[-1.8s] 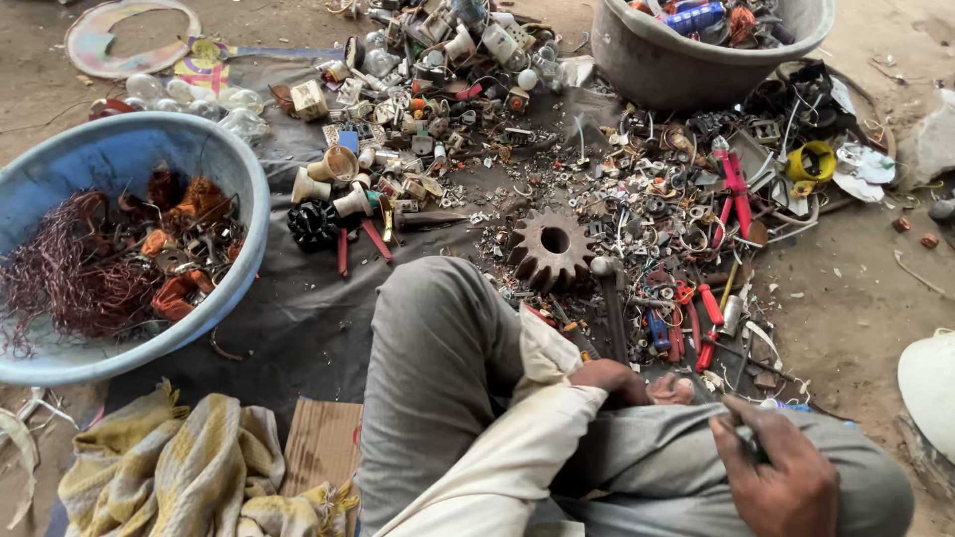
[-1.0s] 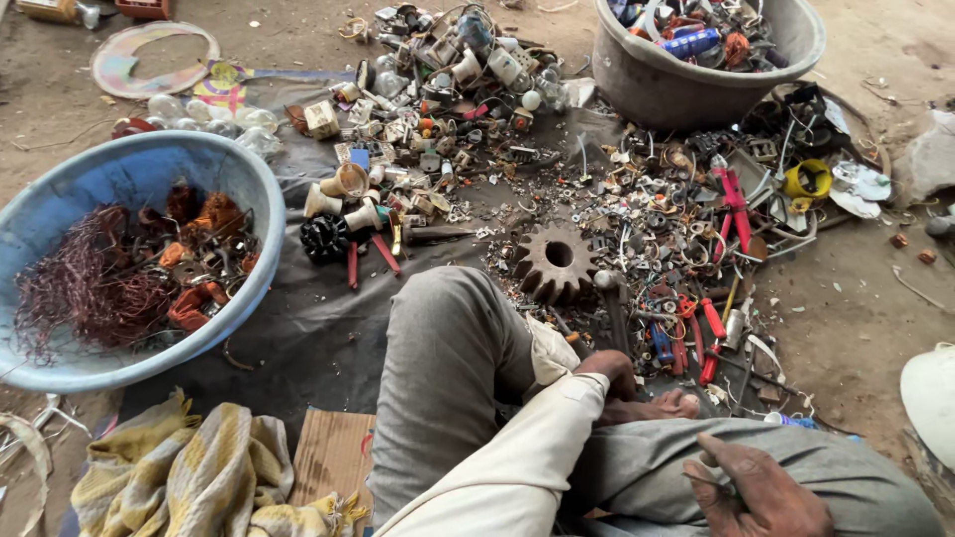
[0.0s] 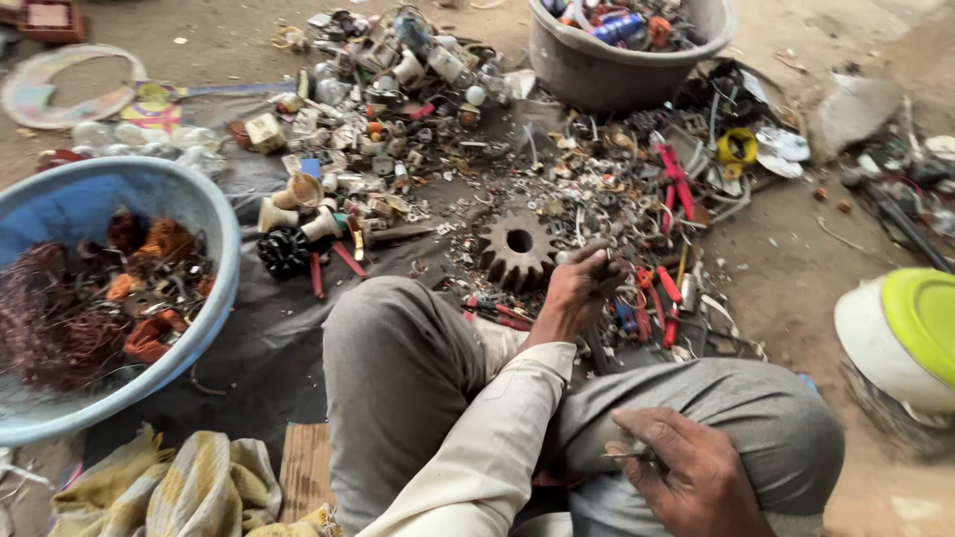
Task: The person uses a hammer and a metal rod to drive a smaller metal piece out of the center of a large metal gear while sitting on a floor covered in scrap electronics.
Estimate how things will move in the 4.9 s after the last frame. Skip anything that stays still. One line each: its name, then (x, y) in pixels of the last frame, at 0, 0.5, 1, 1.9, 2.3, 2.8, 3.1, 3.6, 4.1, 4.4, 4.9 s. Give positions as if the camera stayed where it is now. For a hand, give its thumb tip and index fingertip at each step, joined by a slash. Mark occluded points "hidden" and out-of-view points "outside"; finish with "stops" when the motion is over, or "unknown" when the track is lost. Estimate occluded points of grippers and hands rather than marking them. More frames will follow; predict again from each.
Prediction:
small electrical part with brass contacts: hidden hidden hidden hidden hidden (492, 213) (490, 223) (475, 229) (498, 250) (488, 267) (476, 268)
small grey metal piece: (630, 450) (631, 411) (542, 282) (464, 169) (446, 256) hidden hidden hidden hidden hidden hidden
left hand: (600, 257)/(604, 248) (575, 294)/(564, 271) (451, 226)/(448, 220) (431, 229)/(431, 233) (440, 234)/(454, 244) (431, 233)/(435, 237) (434, 228)/(437, 234) (458, 222)/(469, 230) (477, 249)/(477, 254) (483, 269)/(487, 271) (459, 262)/(457, 265)
right hand: (619, 460)/(621, 420) (616, 419)/(617, 385) (602, 373)/(596, 356) (463, 174)/(466, 170) (444, 260)/(441, 255) (497, 213)/(505, 215) (495, 225)/(503, 224) (490, 225)/(488, 229) (510, 253)/(507, 255) (500, 270)/(493, 268) (500, 267)/(491, 266)

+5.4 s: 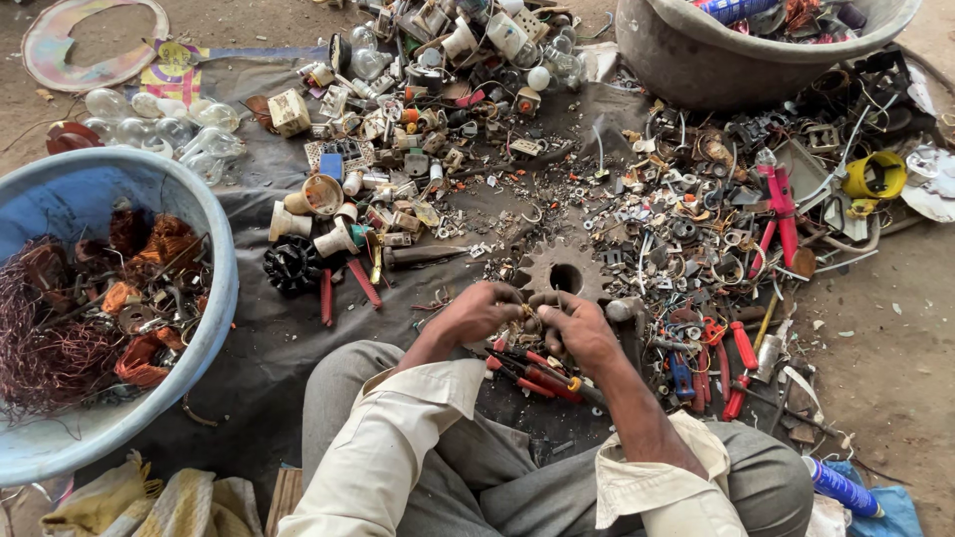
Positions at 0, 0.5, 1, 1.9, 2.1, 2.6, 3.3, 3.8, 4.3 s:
small electrical part with brass contacts: (528, 306) (528, 304) (530, 307) (531, 295) (536, 300) (548, 309) (530, 297) stops
left hand: (521, 312)/(522, 310) (517, 295)/(524, 298) (521, 296)/(523, 304) (520, 276)/(521, 287) (532, 283)/(533, 291) (545, 299)/(549, 305) (514, 280)/(519, 286) (515, 279)/(521, 283) (524, 283)/(530, 288)
right hand: (542, 311)/(531, 305) (542, 313)/(538, 298) (547, 306)/(539, 298) (566, 293)/(561, 299) (579, 287)/(575, 291) (599, 285)/(597, 288) (568, 288)/(562, 294) (573, 285)/(565, 284) (590, 280)/(577, 278)

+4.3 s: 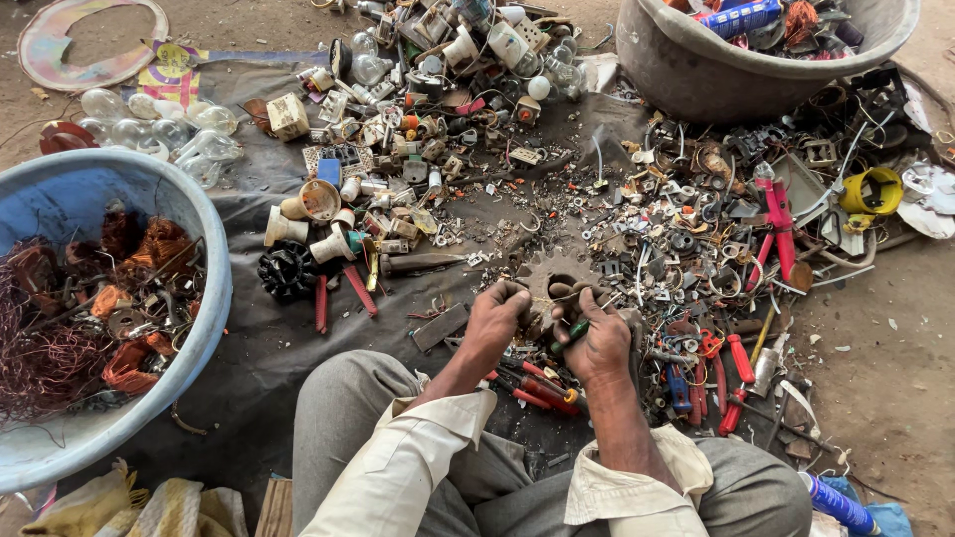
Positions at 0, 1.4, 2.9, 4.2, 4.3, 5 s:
green-handled screwdriver: (569, 336) (585, 344) (573, 359) hidden hidden (519, 424)
small electrical part with brass contacts: (537, 303) (559, 323) (556, 324) (525, 292) stops
left hand: (526, 291)/(532, 296) (539, 322)/(554, 328) (547, 327)/(536, 305) (523, 310)/(519, 290) (524, 311)/(518, 291) (509, 311)/(513, 292)
right hand: (593, 290)/(580, 288) (595, 289)/(586, 287) (600, 302)/(595, 304) (569, 358)/(562, 346) (544, 378)/(539, 364) (626, 354)/(640, 357)

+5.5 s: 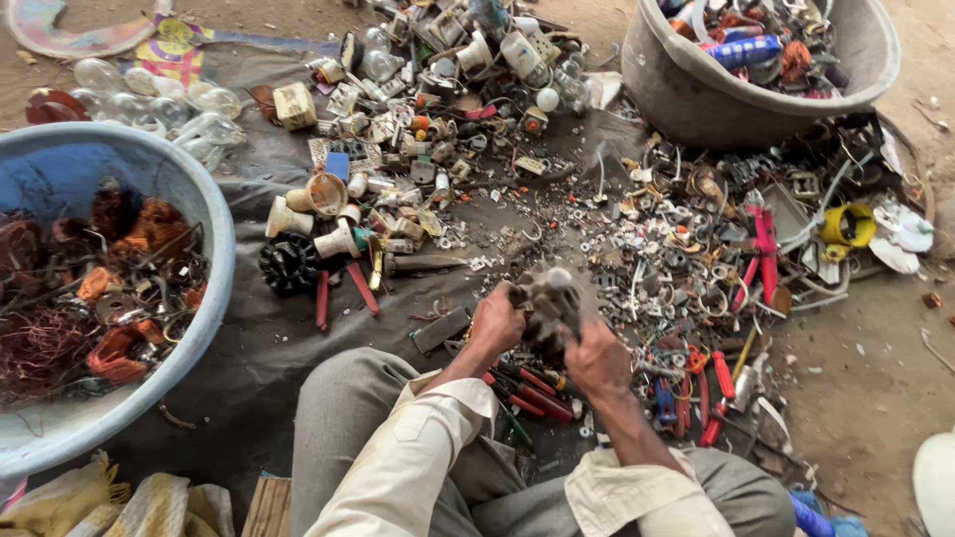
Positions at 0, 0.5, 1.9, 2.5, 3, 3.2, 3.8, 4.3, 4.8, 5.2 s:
hammer with dark handle: (571, 316) (581, 320) (604, 333) (597, 317) (592, 323) (597, 315) (622, 309) (608, 315) (595, 329) (586, 339)
left hand: (519, 313)/(517, 292) (508, 310)/(506, 299) (519, 307)/(521, 297) (517, 302)/(522, 299) (514, 305)/(518, 302) (516, 303)/(515, 302) (514, 305)/(511, 308) (513, 306)/(510, 307) (518, 301)/(516, 297) (523, 293)/(529, 294)
right hand: (564, 324)/(580, 326) (569, 331)/(583, 330) (593, 333)/(590, 339) (583, 334)/(603, 320) (581, 335)/(599, 318) (584, 333)/(594, 329) (598, 324)/(616, 306) (597, 331)/(597, 328) (589, 331)/(585, 331) (578, 340)/(589, 337)

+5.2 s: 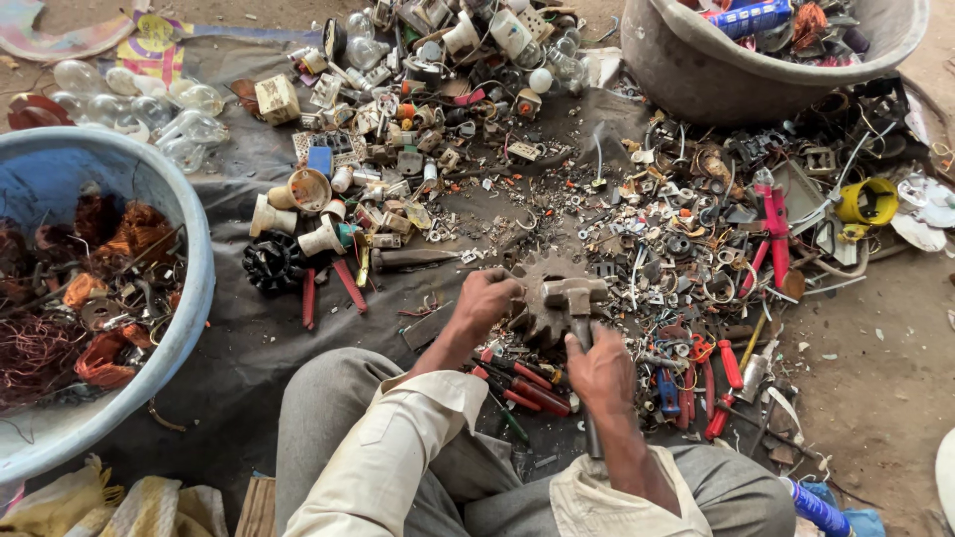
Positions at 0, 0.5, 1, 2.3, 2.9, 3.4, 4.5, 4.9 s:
hammer with dark handle: (580, 334) (581, 309) stops
small electrical part with brass contacts: (521, 285) (527, 308) (548, 305) (553, 318) (551, 321) (552, 314) stops
left hand: (515, 288)/(522, 288) (524, 289)/(532, 301) (543, 304)/(548, 301) (548, 315)/(546, 317) (547, 316)/(545, 318) (548, 310)/(549, 316) (546, 314)/(553, 319) (541, 310)/(542, 302)
right hand: (573, 335)/(586, 330) (541, 321)/(536, 307) (559, 314)/(556, 299) (566, 310)/(554, 314) (562, 313)/(555, 318) (570, 308)/(559, 310) stops

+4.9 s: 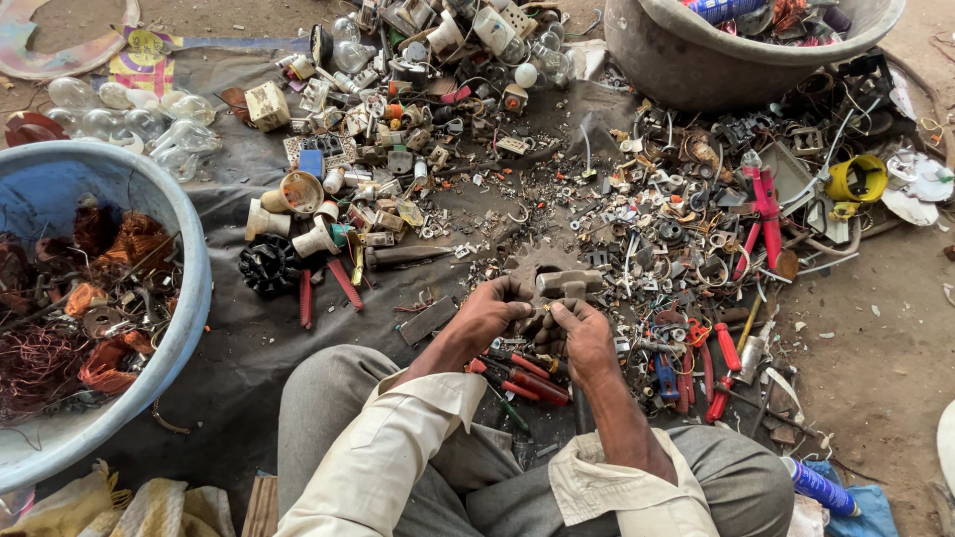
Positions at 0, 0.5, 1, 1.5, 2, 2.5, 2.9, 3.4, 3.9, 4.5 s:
short thin brass wire: hidden hidden hidden hidden hidden hidden hidden (632, 213) (643, 199) (577, 284)
left hand: (530, 306)/(531, 298) (532, 313)/(539, 312) (551, 319)/(558, 311) (492, 258)/(500, 254) (500, 262)/(505, 262) (505, 260)/(508, 264) (507, 262)/(510, 266) (508, 265)/(509, 268) (507, 267)/(510, 269) (544, 296)/(560, 298)
right hand: (557, 303)/(550, 309) (564, 298)/(559, 298) (546, 310)/(530, 305) (617, 215)/(617, 213) (610, 216)/(611, 211) (608, 221)/(609, 216) (644, 191)/(646, 186) (636, 213)/(638, 207) (643, 202)/(645, 195) (603, 291)/(606, 275)

